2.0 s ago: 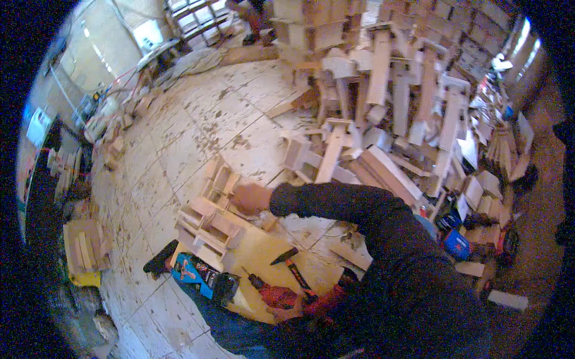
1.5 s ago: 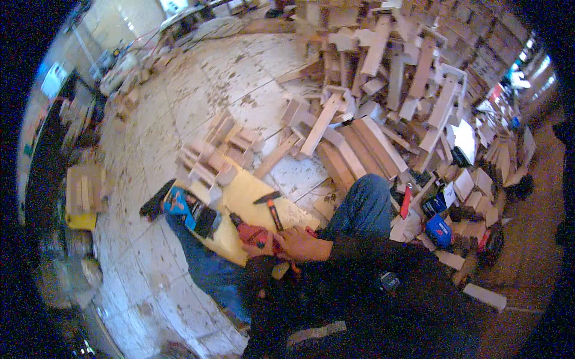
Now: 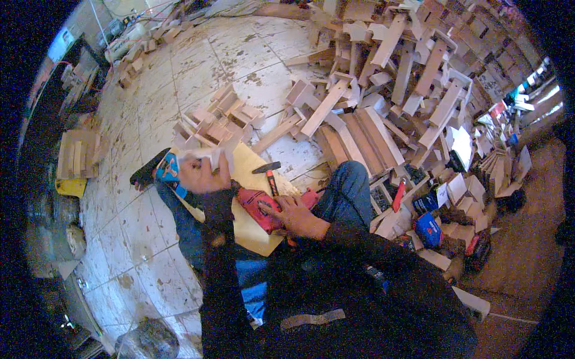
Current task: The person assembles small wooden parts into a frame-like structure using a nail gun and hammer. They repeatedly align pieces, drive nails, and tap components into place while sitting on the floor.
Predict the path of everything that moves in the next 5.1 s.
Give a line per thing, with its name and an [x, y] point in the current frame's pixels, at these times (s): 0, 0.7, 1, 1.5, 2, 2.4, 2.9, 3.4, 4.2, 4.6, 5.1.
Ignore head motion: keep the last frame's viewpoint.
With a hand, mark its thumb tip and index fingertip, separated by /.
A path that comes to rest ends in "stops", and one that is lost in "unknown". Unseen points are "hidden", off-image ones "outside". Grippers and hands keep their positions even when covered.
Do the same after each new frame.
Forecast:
red electric drill: [261, 208] [262, 209] [262, 209] [262, 209] [262, 209] [262, 209] [254, 207] [262, 177] [300, 214] [275, 228] [254, 235]
small open wooden box: [216, 165] [241, 228] [242, 226] [232, 222] [236, 223] [236, 226] stops
brown wooden slat: [377, 136] [372, 130] [372, 129] [255, 212] [242, 248] [243, 248] [245, 262] stops
left hand: [221, 155]/[209, 161] [242, 223]/[219, 222] [235, 226]/[227, 228] [228, 223]/[216, 213] [232, 228]/[227, 216] [236, 231]/[230, 220] [244, 233]/[226, 219] [212, 272]/[209, 273] [196, 261]/[192, 258] [238, 222]/[239, 215] [262, 226]/[269, 219]
right hand: [280, 226]/[261, 204] [372, 144]/[381, 139] [369, 149]/[382, 141] [283, 237]/[288, 207] [269, 267]/[270, 239] [273, 262]/[270, 237] [275, 229]/[254, 197] [262, 186]/[263, 172] [330, 241]/[330, 183] [294, 266]/[308, 192] [278, 272]/[265, 211]

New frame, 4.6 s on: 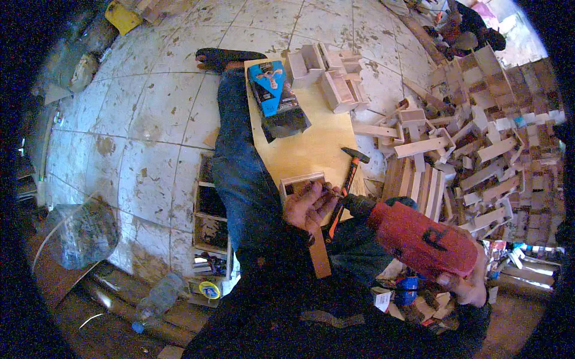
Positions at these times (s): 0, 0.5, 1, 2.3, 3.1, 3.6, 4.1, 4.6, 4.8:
red electric drill: [416, 238] [388, 229] [337, 205] [385, 242] [376, 234] [377, 226] [350, 207] [330, 196] [320, 197]
small open wooden box: [302, 187] [302, 187] [302, 187] [299, 190] [300, 195] [305, 197] [312, 201] stops
brown wooden slat: [318, 250] [318, 250] [318, 250] [314, 230] stops
left hand: [317, 187]/[321, 181] [327, 204]/[338, 203] [321, 210]/[329, 203] [296, 196]/[291, 183] [298, 199]/[296, 185] [302, 200]/[303, 186] [306, 204]/[306, 191] [305, 200]/[305, 184] [302, 197]/[306, 188]
right hand: [442, 282]/[445, 225] [427, 281]/[422, 219] [386, 265]/[381, 202] [388, 281]/[394, 243] [380, 277]/[383, 239] [390, 271]/[396, 236] [410, 274]/[383, 222] [374, 263]/[360, 201] [374, 265]/[355, 210]

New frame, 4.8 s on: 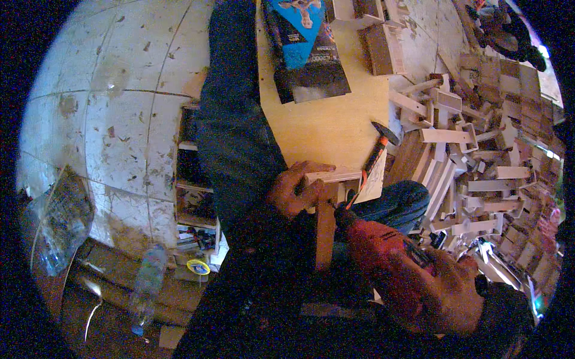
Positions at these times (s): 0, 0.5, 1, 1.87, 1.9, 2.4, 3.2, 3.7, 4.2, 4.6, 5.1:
red electric drill: [385, 260] [414, 274] [388, 270] [382, 262] [383, 263] [399, 286] stops
orange and black hammer: [369, 162] [369, 162] [369, 162] [369, 162] [369, 162] [369, 162] [369, 162] [369, 162] [369, 162] [357, 154] [477, 206]
small open wooden box: [332, 184] [320, 168] [299, 160] [299, 160] [299, 160] [299, 160] [323, 140] [369, 84] [367, 76] [377, 88] [387, 95]
brown wooden slat: [325, 228] [320, 217] [311, 214] [311, 214] [311, 214] [311, 214] [323, 200] [337, 187] [357, 171] [378, 153] [386, 161]
left hand: [321, 184]/[325, 171] [310, 165]/[317, 160] [290, 100]/[296, 81] [272, 74]/[270, 68] [275, 75]/[274, 69] [277, 76]/[283, 67] [266, 82]/[269, 73] [290, 85]/[294, 66] [420, 125]/[421, 114] [416, 124]/[411, 108] [422, 140]/[429, 128]
right hand: [401, 304]/[403, 251] [424, 265]/[416, 248] [393, 259]/[379, 251] [385, 249]/[386, 244] [386, 249]/[387, 244] [408, 244]/[419, 238] [323, 205]/[334, 191] [367, 140]/[375, 128] [343, 133]/[360, 119] [350, 144]/[357, 143] [456, 219]/[439, 208]

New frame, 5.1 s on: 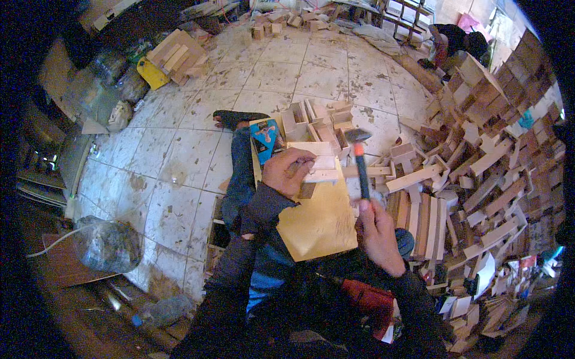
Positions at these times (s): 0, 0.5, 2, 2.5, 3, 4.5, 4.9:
orange and black hammer: [363, 178] [348, 194] [452, 221] [425, 209] [373, 191] [349, 232] [349, 232]
left hand: [310, 165]/[310, 158] [311, 167]/[306, 151] [306, 167]/[304, 147] [313, 176]/[303, 148] [319, 185]/[315, 165] [300, 150]/[291, 142] [307, 155]/[299, 141]
right hand: [363, 200]/[356, 204] [361, 210]/[357, 225] [382, 215]/[368, 232] [363, 216]/[364, 234] [370, 215]/[365, 229] [431, 233]/[438, 232] [430, 242]/[440, 244]

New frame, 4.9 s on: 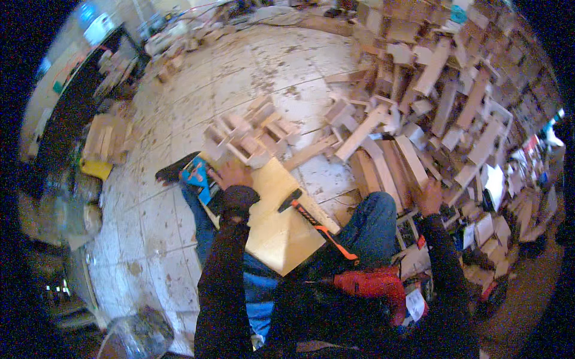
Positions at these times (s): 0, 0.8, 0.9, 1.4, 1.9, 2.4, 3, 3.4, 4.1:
red electric drill: [370, 284] [370, 284] [370, 284] [370, 284] [370, 284] [370, 284] [365, 289] [370, 285] [341, 277]
small open wooden box: [250, 151] [252, 214] [252, 232] [252, 239] [257, 245] stops
pale wooden slat: [411, 163] [363, 186] [331, 211] [275, 282] [280, 274] stops
left hand: [247, 169]/[233, 160] [242, 215]/[235, 216] [242, 228]/[236, 230] [250, 240]/[246, 229] [253, 241]/[251, 232] [224, 258]/[211, 244] [228, 280]/[224, 278] [228, 279]/[223, 277] [223, 276]/[217, 274]
right hand: [416, 185]/[429, 182] [398, 164]/[398, 166] [353, 175]/[356, 179] [276, 267]/[282, 266] [280, 260]/[284, 257] [381, 263]/[390, 254] [369, 301]/[362, 281] [379, 292]/[372, 267] [363, 308]/[367, 252]

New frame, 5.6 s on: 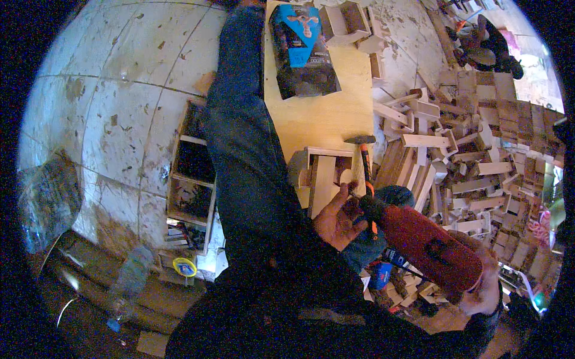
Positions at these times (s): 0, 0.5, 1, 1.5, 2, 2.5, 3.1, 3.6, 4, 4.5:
red electric drill: [425, 248] [410, 228] [399, 229] [408, 247] [385, 255] [382, 253] [388, 253] [388, 247] [397, 248] [402, 245]
pale wooden slat: [322, 188] [322, 188] [322, 188] [306, 213] [303, 211] [303, 211] [304, 216] [305, 217] [308, 220] [311, 222]
left hand: [340, 186]/[353, 185] [329, 188]/[343, 182] [328, 182]/[305, 165] [317, 174]/[313, 158] [314, 171]/[312, 155] [312, 172]/[310, 156] [314, 175]/[313, 160] [314, 178]/[314, 161] [317, 179]/[318, 164] [320, 181]/[321, 167]
right hand: [452, 295]/[451, 238] [434, 278]/[433, 217] [428, 276]/[417, 219] [417, 290]/[421, 243] [386, 281]/[394, 250] [383, 281]/[392, 249] [387, 282]/[397, 248] [389, 279]/[398, 241] [402, 280]/[410, 242] [412, 291]/[419, 239]

